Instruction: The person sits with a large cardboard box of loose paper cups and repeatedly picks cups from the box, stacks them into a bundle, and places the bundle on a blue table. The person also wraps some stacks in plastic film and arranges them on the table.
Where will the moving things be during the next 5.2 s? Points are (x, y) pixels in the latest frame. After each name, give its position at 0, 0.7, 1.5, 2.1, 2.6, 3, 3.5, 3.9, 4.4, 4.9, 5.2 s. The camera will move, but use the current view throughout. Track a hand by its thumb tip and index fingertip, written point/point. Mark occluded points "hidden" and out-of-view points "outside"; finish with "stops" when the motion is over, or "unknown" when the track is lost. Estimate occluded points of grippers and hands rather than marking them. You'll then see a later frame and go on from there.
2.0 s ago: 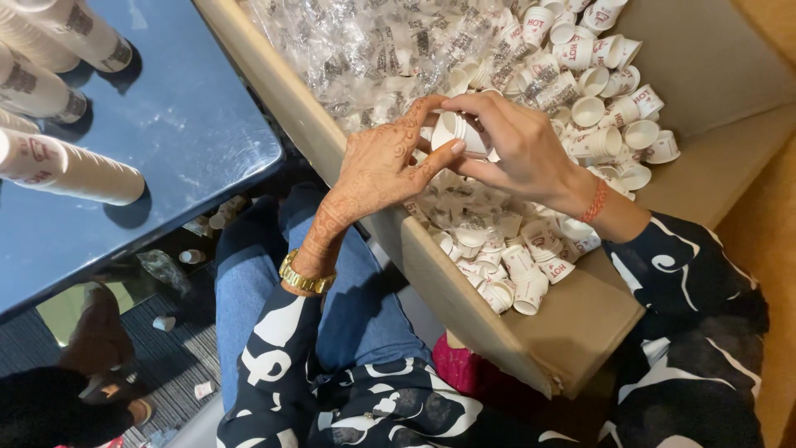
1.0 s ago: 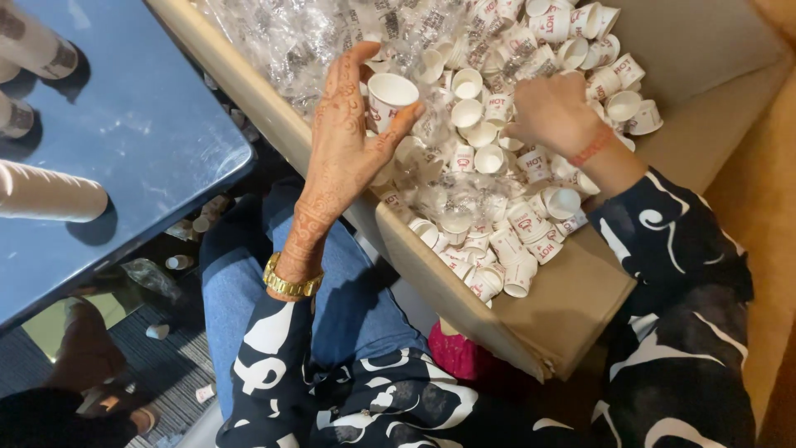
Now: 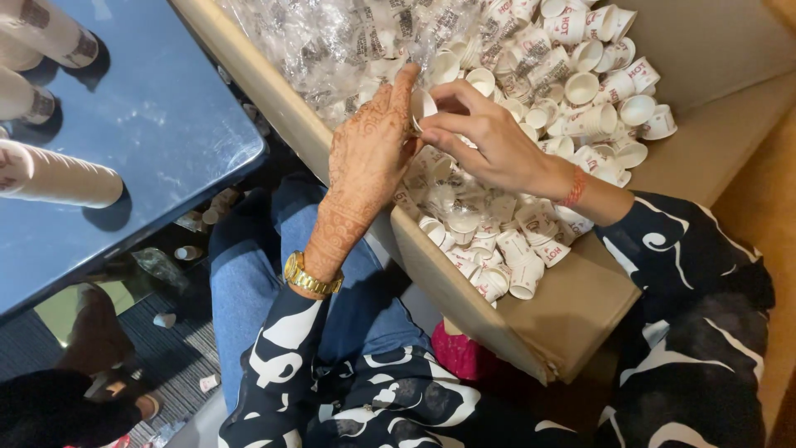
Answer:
white paper cup: hidden (458, 90) (432, 95) hidden hidden hidden hidden hidden hidden hidden hidden
white paper cup: (444, 67) (444, 67) (444, 67) (450, 68) (470, 52) (498, 48) (483, 57) (481, 78) (440, 97) (425, 92) hidden
left hand: (421, 140)/(410, 73) (445, 132)/(410, 91) (439, 137)/(412, 85) (437, 138)/(411, 88) (438, 135)/(412, 88) (437, 136)/(412, 89) (438, 137)/(409, 88) (435, 137)/(410, 86) (437, 139)/(409, 80) (436, 128)/(408, 62) (429, 130)/(385, 87)
right hand: (430, 136)/(425, 126) (467, 101)/(457, 72) (460, 105)/(455, 97) (488, 100)/(457, 76) (477, 67)/(495, 37) (510, 67)/(521, 25) (496, 72)/(516, 26) (482, 88)/(472, 48) (450, 104)/(460, 60) (441, 106)/(445, 75) (457, 168)/(461, 129)

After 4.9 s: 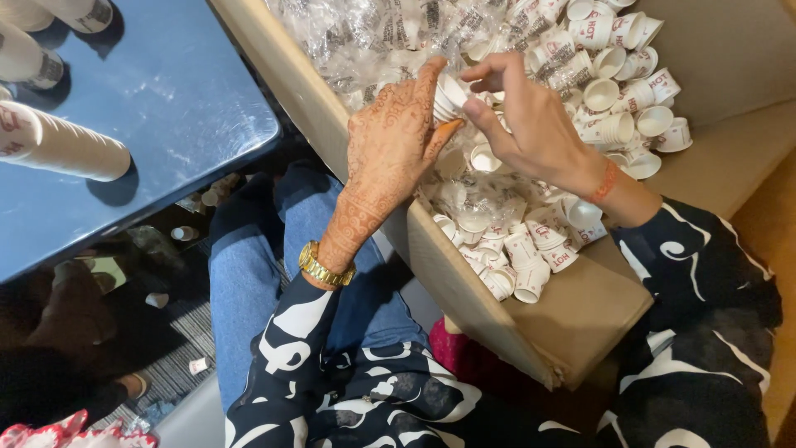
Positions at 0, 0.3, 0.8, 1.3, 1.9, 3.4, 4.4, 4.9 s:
stack of nested paper cups: (444, 102) (437, 115) (440, 111) (443, 108) (457, 109) (452, 120) stops
white paper cup: hidden (489, 124) (463, 88) hidden hidden hidden hidden hidden
white paper cup: hidden hidden hidden hidden (518, 89) (506, 46) (499, 73) (497, 86)
left hand: (461, 129)/(440, 60) (453, 131)/(413, 85) (441, 132)/(421, 83) (452, 132)/(430, 81) (469, 141)/(439, 92) (460, 147)/(447, 93) stops
right hand: (470, 107)/(476, 77) (473, 173)/(480, 134) (466, 102)/(459, 84) (473, 100)/(459, 68) (517, 132)/(517, 102) (516, 74)/(516, 58) (514, 85)/(508, 76) (493, 102)/(509, 62)

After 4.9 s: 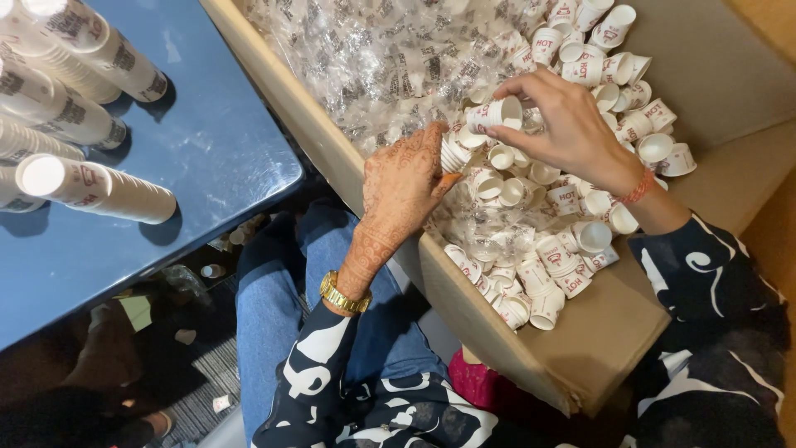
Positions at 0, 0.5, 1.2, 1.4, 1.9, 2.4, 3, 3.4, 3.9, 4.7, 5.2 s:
stack of nested paper cups: (451, 152) (454, 153) (454, 152) (454, 154) (454, 154) (460, 168) (458, 165) (454, 163) (455, 164) (454, 165) (445, 165)
white paper cup: (494, 116) (501, 129) (485, 129) (490, 127) (479, 126) (481, 144) (483, 136) (493, 122) (497, 108) (508, 107) (460, 154)
left hand: (460, 176)/(442, 128) (463, 175)/(445, 130) (462, 175)/(447, 129) (465, 175)/(447, 128) (464, 175)/(446, 130) (464, 188)/(453, 142) (469, 192)/(466, 124) (464, 190)/(457, 136) (465, 188)/(457, 136) (464, 186)/(455, 133) (456, 195)/(454, 124)
right hand: (491, 131)/(503, 93) (496, 142)/(521, 115) (493, 144)/(492, 119) (494, 149)/(500, 114) (494, 138)/(510, 121) (488, 134)/(490, 120) (490, 121)/(485, 119) (501, 118)/(484, 98) (499, 122)/(504, 88) (501, 121)/(526, 88) (458, 173)/(465, 136)

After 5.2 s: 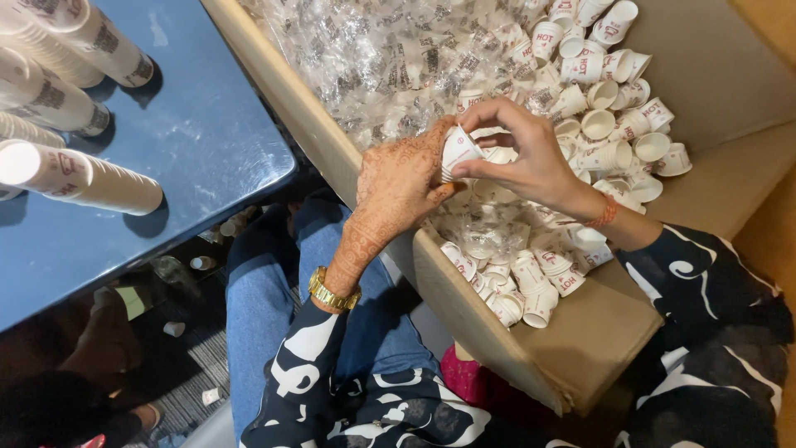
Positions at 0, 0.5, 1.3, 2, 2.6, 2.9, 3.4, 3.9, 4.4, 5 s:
stack of nested paper cups: (445, 162) (446, 156) (458, 178) (448, 158) (443, 157) (444, 159) (447, 166) (445, 150) (451, 160) (446, 156)
white paper cup: (478, 148) (478, 147) (468, 126) (468, 134) hidden hidden hidden hidden hidden hidden
white paper cup: hidden hidden hidden hidden (491, 179) (491, 173) (469, 150) hidden hidden hidden
white paper cup: hidden hidden hidden hidden (468, 105) (468, 105) (468, 105) (467, 105) (474, 118) (455, 148)
left hand: (457, 192)/(455, 119) (463, 176)/(445, 116) (458, 201)/(460, 144) (461, 188)/(447, 135) (461, 178)/(441, 121) (458, 184)/(441, 129) (455, 194)/(452, 121) (463, 174)/(438, 115) (464, 187)/(444, 135) (457, 183)/(443, 127)
right hand: (459, 169)/(466, 132) (478, 137)/(481, 110) (479, 143)/(479, 99) (472, 144)/(481, 109) (486, 186)/(503, 168) (494, 164)/(512, 156) (480, 133)/(487, 136) (481, 114)/(483, 107) (484, 128)/(498, 128) (473, 135)/(455, 144)

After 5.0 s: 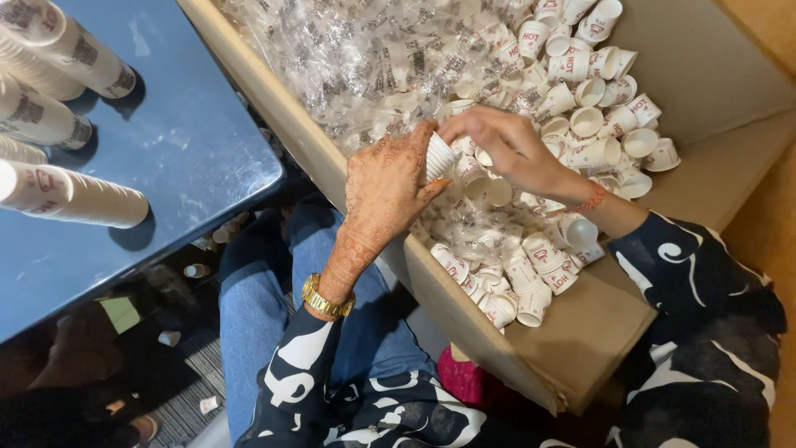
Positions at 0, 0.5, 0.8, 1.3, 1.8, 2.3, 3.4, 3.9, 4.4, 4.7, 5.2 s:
stack of nested paper cups: (437, 157) (438, 160) (439, 159) (440, 158) (436, 158) (440, 158) (430, 139) (436, 149) (437, 147) (448, 147) (455, 150)
white paper cup: (460, 109) (462, 115) (463, 100) (448, 152) hidden hidden hidden hidden hidden hidden hidden
white paper cup: hidden hidden hidden hidden (496, 124) (480, 126) (499, 85) (459, 128) hidden hidden hidden
white paper cup: hidden hidden hidden hidden hidden hidden hidden hidden hidden (483, 132) (490, 112)
left hand: (448, 184)/(433, 128) (449, 186)/(428, 130) (450, 186)/(426, 132) (452, 179)/(436, 122) (454, 183)/(426, 130) (458, 183)/(428, 126) (443, 171)/(411, 114) (456, 182)/(419, 126) (464, 165)/(434, 120) (473, 167)/(439, 121) (466, 179)/(443, 110)
right hand: (463, 136)/(445, 145) (471, 138)/(477, 114) (461, 115)/(474, 115) (476, 127)/(454, 141) (479, 144)/(486, 123) (473, 142)/(486, 133) (494, 95)/(505, 74) (456, 136)/(466, 118) (497, 134)/(506, 110) (491, 145)/(495, 124) (504, 108)/(487, 100)

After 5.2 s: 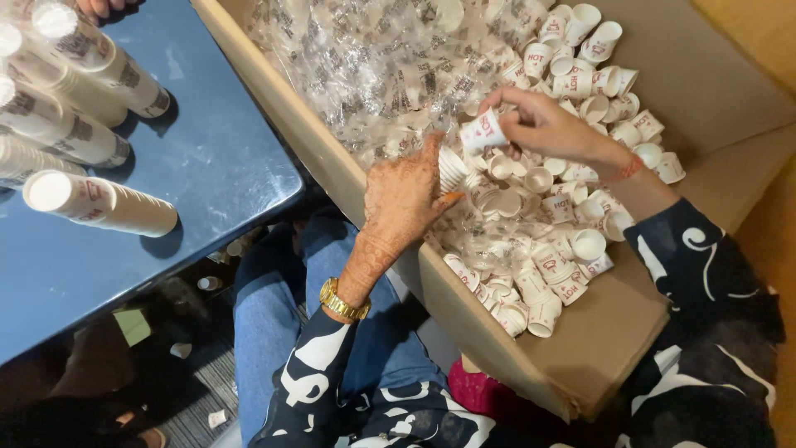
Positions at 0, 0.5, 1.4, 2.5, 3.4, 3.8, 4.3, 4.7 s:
stack of nested paper cups: (449, 169) (435, 184) (448, 177) (446, 182) (442, 181) (444, 188) (445, 174) (428, 156)
white paper cup: (483, 132) (454, 174) hidden hidden hidden hidden hidden hidden
white paper cup: hidden hidden (491, 144) (478, 146) (472, 166) (456, 176) hidden hidden
white paper cup: hidden hidden hidden hidden hidden hidden (486, 153) (481, 122)
left hand: (461, 197)/(436, 133) (450, 210)/(445, 152) (462, 202)/(450, 149) (461, 204)/(443, 151) (454, 208)/(439, 153) (466, 214)/(448, 144) (465, 200)/(445, 132) (466, 174)/(418, 130)
right hand: (497, 128)/(480, 120) (470, 176)/(457, 151) (490, 172)/(498, 159) (490, 159)/(489, 130) (473, 148)/(483, 131) (457, 173)/(460, 157) (485, 116)/(474, 129) (492, 102)/(475, 112)

